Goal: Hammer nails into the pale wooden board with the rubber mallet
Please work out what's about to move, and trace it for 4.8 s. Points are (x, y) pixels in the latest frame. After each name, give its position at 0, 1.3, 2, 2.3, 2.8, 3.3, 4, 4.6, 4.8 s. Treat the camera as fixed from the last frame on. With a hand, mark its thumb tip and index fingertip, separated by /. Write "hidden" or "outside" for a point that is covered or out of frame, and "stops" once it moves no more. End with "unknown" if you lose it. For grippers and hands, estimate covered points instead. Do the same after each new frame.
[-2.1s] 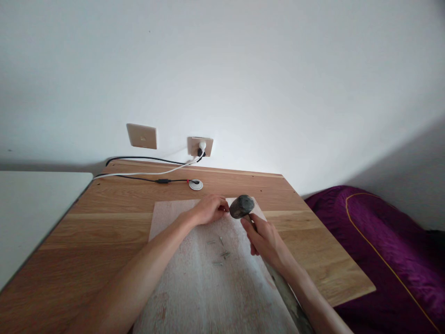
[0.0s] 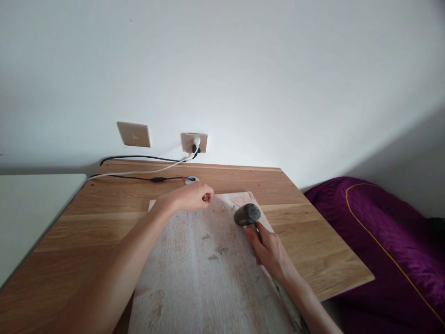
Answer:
dark rubber mallet: (248, 216) (247, 216) (247, 216) (247, 217) (247, 216) (234, 207) (223, 206) stops
small metal nail: (211, 199) (218, 208) (217, 207) (217, 206) (216, 208) stops
left hand: (204, 204)/(208, 206) (212, 210)/(216, 212) (214, 211)/(218, 207) (214, 211)/(220, 206) (214, 211)/(221, 203) (213, 210)/(219, 201) (209, 208)/(221, 195) stops
right hand: (248, 227)/(246, 234) (248, 227)/(246, 234) (247, 227)/(245, 233) (247, 229)/(246, 235) (246, 228)/(246, 236) (235, 220)/(236, 230) (225, 217)/(227, 227) stops

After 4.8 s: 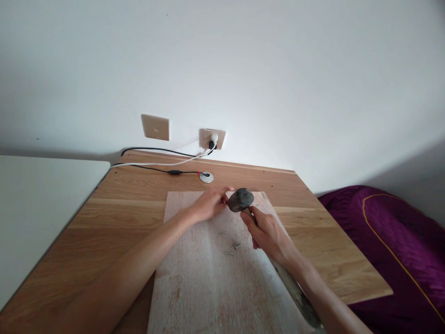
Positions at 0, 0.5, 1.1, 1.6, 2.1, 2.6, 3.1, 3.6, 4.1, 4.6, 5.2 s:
dark rubber mallet: (241, 201) (243, 203) (240, 204) (254, 214) (258, 217) (258, 218) (258, 218) (258, 218) (259, 219) (258, 218) (232, 201)
small metal nail: (227, 205) (228, 205) (227, 205) (237, 206) stops
small metal nail: hidden hidden hidden hidden (234, 230) (219, 198) (220, 201) (219, 204) stops
left hand: (223, 203)/(237, 194) (225, 205)/(237, 192) (225, 206)/(236, 193) (228, 210)/(235, 191) (221, 237)/(229, 237) (214, 202)/(219, 204) (214, 205)/(219, 207) stops
right hand: (242, 214)/(243, 223) (244, 214)/(244, 224) (243, 216)/(243, 226) (255, 225)/(255, 235) (260, 230)/(261, 242) (260, 230)/(260, 243) (259, 230)/(260, 241) (260, 229)/(261, 242) (260, 230)/(261, 243) (259, 230)/(259, 242) (234, 213)/(234, 222)

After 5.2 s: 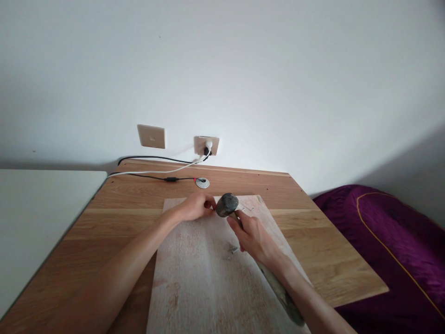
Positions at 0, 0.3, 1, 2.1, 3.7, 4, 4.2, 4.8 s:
dark rubber mallet: (227, 206) (227, 207) (227, 208) (228, 208) (253, 224) stops
small metal nail: (215, 210) (215, 211) (214, 211) (215, 212) (226, 212) stops
small metal nail: hidden hidden hidden hidden (235, 244) (224, 227) (200, 210) (206, 209)
left hand: (213, 212)/(214, 213) (212, 213)/(214, 214) (211, 212)/(214, 214) (212, 213)/(212, 215) (228, 244)/(233, 249) (215, 229)/(218, 232) (196, 212)/(202, 213) (208, 210)/(211, 210)
right hand: (230, 218)/(230, 226) (229, 218)/(230, 226) (229, 221)/(229, 229) (229, 220)/(228, 228) (257, 239)/(256, 244) (258, 240)/(253, 245) (257, 236)/(255, 243) (258, 236)/(258, 245)

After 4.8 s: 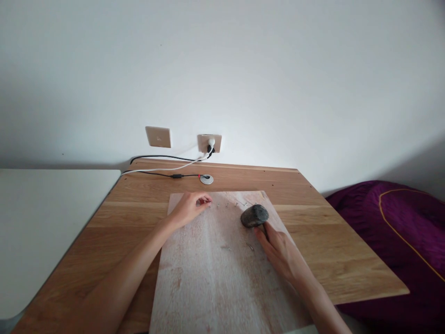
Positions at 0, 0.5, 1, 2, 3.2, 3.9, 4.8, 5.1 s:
dark rubber mallet: (254, 217) (255, 217) (255, 217) (226, 195) (222, 200) (231, 205) (245, 212) (245, 212)
small metal nail: (209, 202) (210, 204) (212, 204) (210, 206) (211, 206) (219, 206) stops
small metal nail: hidden hidden hidden hidden hidden (229, 245) (205, 203) (206, 203)
left hand: (211, 203)/(213, 203) (210, 206)/(211, 206) (212, 206)/(212, 207) (207, 206)/(215, 193) (208, 207)/(215, 185) (228, 252)/(230, 252) (203, 203)/(206, 204) (202, 204)/(206, 205)
right hand: (258, 228)/(259, 237) (258, 228)/(258, 237) (258, 229)/(256, 236) (228, 206)/(232, 216) (226, 210)/(230, 218) unknown

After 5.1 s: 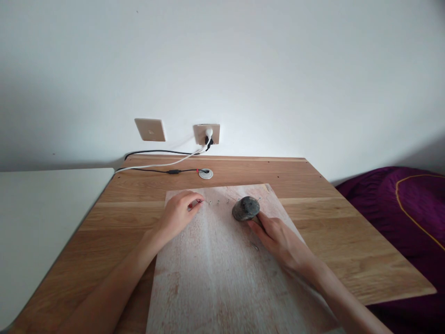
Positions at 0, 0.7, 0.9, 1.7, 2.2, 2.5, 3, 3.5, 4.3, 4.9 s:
dark rubber mallet: (246, 210) (240, 211) (221, 201) (208, 195) (208, 195) (207, 194) (208, 193) (207, 196) (241, 204) (241, 206)
left hand: (200, 203)/(203, 203) (199, 205)/(205, 196) (198, 204)/(204, 194) (199, 205)/(203, 193) (201, 205)/(205, 185) (200, 205)/(203, 182) (199, 205)/(205, 186) (199, 205)/(205, 186) (244, 249)/(241, 249) (218, 219)/(223, 220)
right hand: (250, 221)/(255, 231) (244, 222)/(252, 234) (226, 212)/(232, 222) (214, 203)/(219, 210) (213, 204)/(218, 210) (212, 202)/(217, 209) (213, 203)/(217, 210) (213, 205)/(218, 211) (246, 215)/(252, 225) (248, 217)/(251, 225)

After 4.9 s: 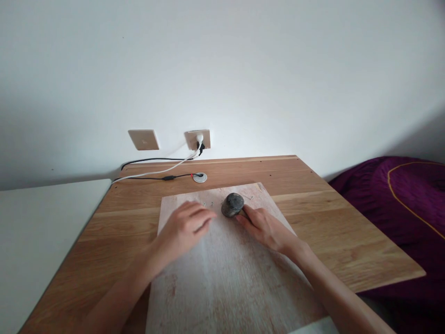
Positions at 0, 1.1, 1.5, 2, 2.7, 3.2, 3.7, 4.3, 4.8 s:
dark rubber mallet: (233, 206) (233, 207) (231, 208) (193, 199) (191, 194) (190, 198) (191, 199) (189, 202) (212, 209)
small metal nail: (213, 216) (188, 209) (186, 208) (187, 210) (185, 210) (185, 211) (185, 211) (183, 211) (187, 211)
left hand: (210, 220)/(215, 220) (185, 209)/(185, 212) (185, 209)/(186, 210) (186, 211)/(183, 194) (186, 210)/(184, 192) (185, 211)/(183, 189) (185, 211)/(184, 190) stops
right hand: (240, 216)/(243, 224) (237, 216)/(244, 224) (235, 218)/(243, 227) (198, 209)/(204, 216) (196, 204)/(201, 212) (195, 207)/(200, 214) (196, 208)/(201, 215) (195, 211)/(200, 217) (214, 219)/(226, 222)

